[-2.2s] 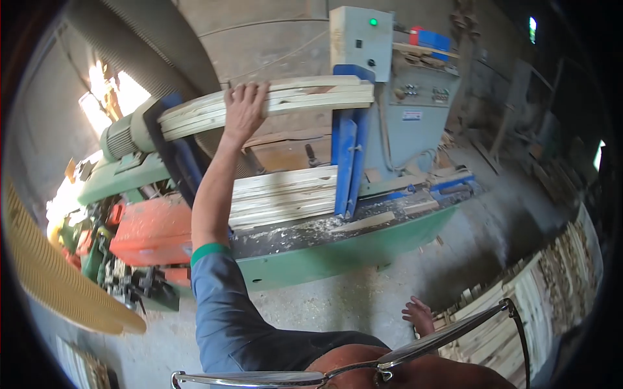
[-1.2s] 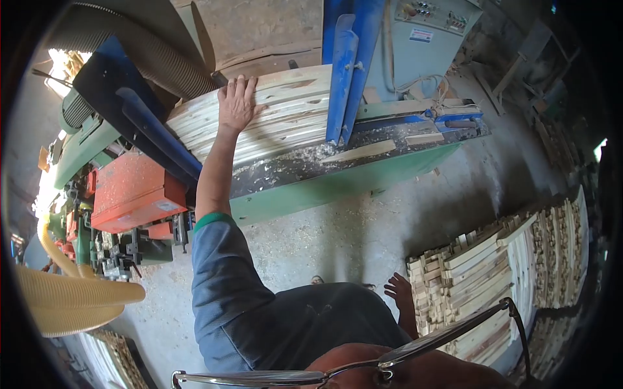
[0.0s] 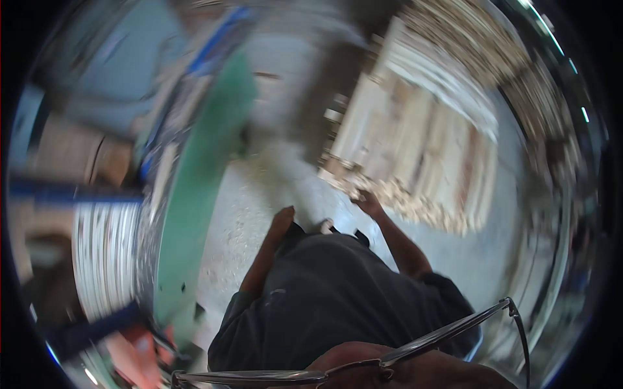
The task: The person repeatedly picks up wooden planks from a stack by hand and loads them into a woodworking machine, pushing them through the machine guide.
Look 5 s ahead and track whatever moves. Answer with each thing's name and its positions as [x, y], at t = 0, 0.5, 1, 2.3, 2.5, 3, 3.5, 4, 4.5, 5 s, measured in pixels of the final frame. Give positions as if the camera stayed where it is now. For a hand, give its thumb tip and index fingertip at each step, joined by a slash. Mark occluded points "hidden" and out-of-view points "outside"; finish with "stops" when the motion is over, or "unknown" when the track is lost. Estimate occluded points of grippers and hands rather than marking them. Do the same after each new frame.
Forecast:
bundle of pale wooden planks: [387, 47] [387, 47] [389, 46] [383, 50] [382, 51] [376, 82] [393, 108] [336, 103] [152, 275] [115, 321]
left hand: [290, 211]/[291, 206] [335, 93]/[335, 99] [383, 49]/[380, 50] [392, 42]/[387, 49] [391, 41]/[387, 49] [376, 65]/[380, 75] [377, 107]/[379, 111] [302, 107]/[347, 89] [144, 285]/[150, 252] [117, 328]/[113, 303]
right hand: [350, 201]/[356, 188] [367, 140]/[385, 132] [370, 122]/[385, 121] [375, 120]/[387, 122] [376, 120]/[388, 121] [377, 123]/[390, 122] [383, 149]/[404, 136] [366, 185]/[384, 137] [238, 297]/[206, 278] [167, 332]/[136, 306]

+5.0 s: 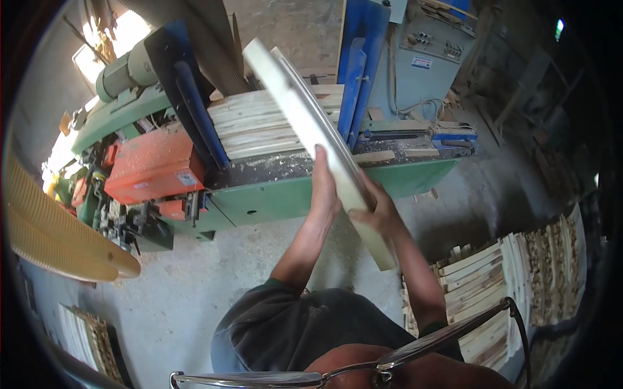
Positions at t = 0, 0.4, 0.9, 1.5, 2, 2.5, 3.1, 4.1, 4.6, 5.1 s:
bundle of pale wooden planks: [323, 148] [332, 149] [347, 167] [323, 152] [279, 147] [279, 108] [273, 28] [283, 77] stops
left hand: [315, 150]/[338, 144] [296, 141]/[329, 133] [308, 152]/[351, 129] [316, 145]/[317, 139] [252, 154]/[266, 132] [277, 103]/[285, 99] [258, 9]/[261, 26] [297, 115]/[278, 107] [286, 85]/[276, 70] [285, 85]/[272, 71]
right hand: [351, 213]/[362, 174] [373, 185]/[362, 185] [388, 180]/[365, 182] [365, 196]/[351, 161] [324, 200]/[328, 149] [344, 149]/[330, 114] [446, 194]/[447, 184] [378, 297]/[381, 298] [375, 257]/[382, 253] [422, 65]/[420, 64]

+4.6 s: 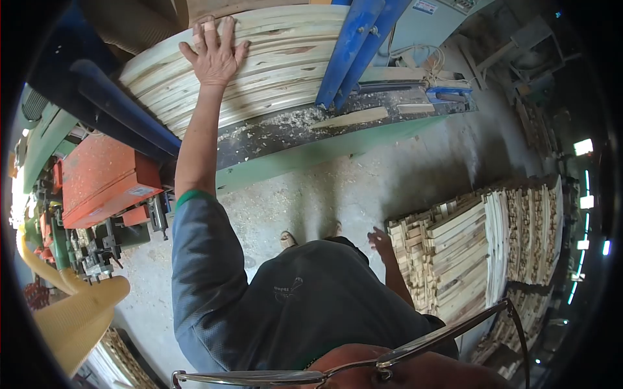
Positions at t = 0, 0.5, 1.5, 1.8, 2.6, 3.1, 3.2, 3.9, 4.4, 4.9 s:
left hand: [247, 40]/[230, 20] [245, 43]/[222, 24] [247, 43]/[220, 29] [246, 44]/[219, 31] [249, 41]/[216, 26] [245, 42]/[216, 31] [247, 42]/[217, 31] [246, 43]/[216, 29] [244, 44]/[221, 30] [244, 42]/[226, 27]
right hand: [368, 234]/[374, 226] [452, 26]/[445, 21] outside outside outside outside outside outside [393, 198]/[395, 197] [378, 238]/[380, 234]

